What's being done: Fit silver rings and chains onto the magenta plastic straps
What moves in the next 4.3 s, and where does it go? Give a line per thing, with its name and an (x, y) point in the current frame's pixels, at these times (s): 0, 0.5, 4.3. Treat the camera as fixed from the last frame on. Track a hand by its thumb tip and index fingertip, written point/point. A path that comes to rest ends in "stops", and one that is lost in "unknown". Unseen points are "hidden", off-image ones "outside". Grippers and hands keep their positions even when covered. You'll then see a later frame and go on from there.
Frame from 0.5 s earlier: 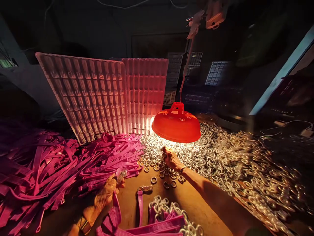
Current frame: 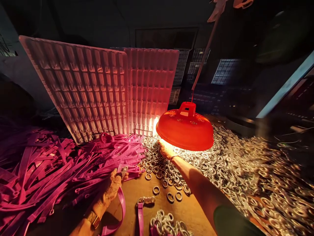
magenta plastic strap: (122, 202) (134, 210) outside
left hand: (123, 175)/(120, 170) (145, 182)/(144, 179) outside
right hand: (161, 148)/(157, 147) (161, 156)/(163, 160) outside

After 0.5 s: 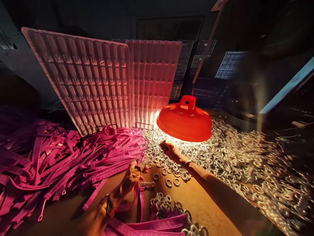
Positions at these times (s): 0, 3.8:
magenta plastic strap: (136, 191) outside
left hand: (146, 168)/(146, 166) outside
right hand: (161, 147)/(164, 150) outside

